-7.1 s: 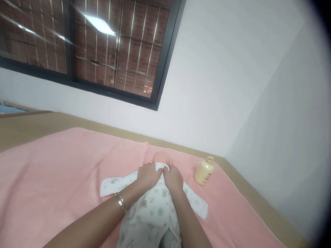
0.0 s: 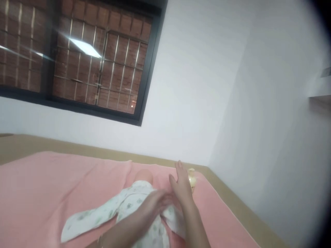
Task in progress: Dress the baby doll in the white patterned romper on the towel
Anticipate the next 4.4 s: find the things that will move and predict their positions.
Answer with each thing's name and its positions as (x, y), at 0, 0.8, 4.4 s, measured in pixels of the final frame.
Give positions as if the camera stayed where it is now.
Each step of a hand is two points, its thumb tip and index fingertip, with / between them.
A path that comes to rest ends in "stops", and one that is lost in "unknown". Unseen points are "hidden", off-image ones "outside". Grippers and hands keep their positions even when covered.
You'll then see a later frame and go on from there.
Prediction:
left hand: (162, 188)/(170, 189) (178, 164)/(185, 172) (137, 191)/(142, 170)

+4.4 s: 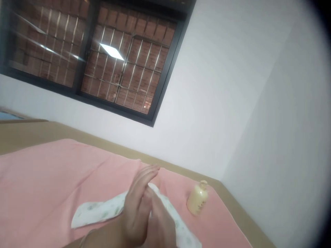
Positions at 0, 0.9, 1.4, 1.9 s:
left hand: (149, 193)/(156, 171) outside outside outside
right hand: (142, 214)/(133, 204) (135, 210)/(126, 206) (134, 213)/(129, 201) (137, 214)/(138, 196)

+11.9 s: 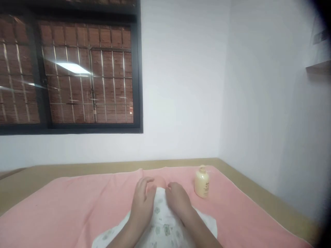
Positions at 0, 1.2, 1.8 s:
left hand: (152, 187)/(152, 183) (187, 163)/(190, 166) (192, 161)/(204, 165)
right hand: (170, 188)/(168, 190) (214, 171)/(210, 158) (202, 172)/(198, 163)

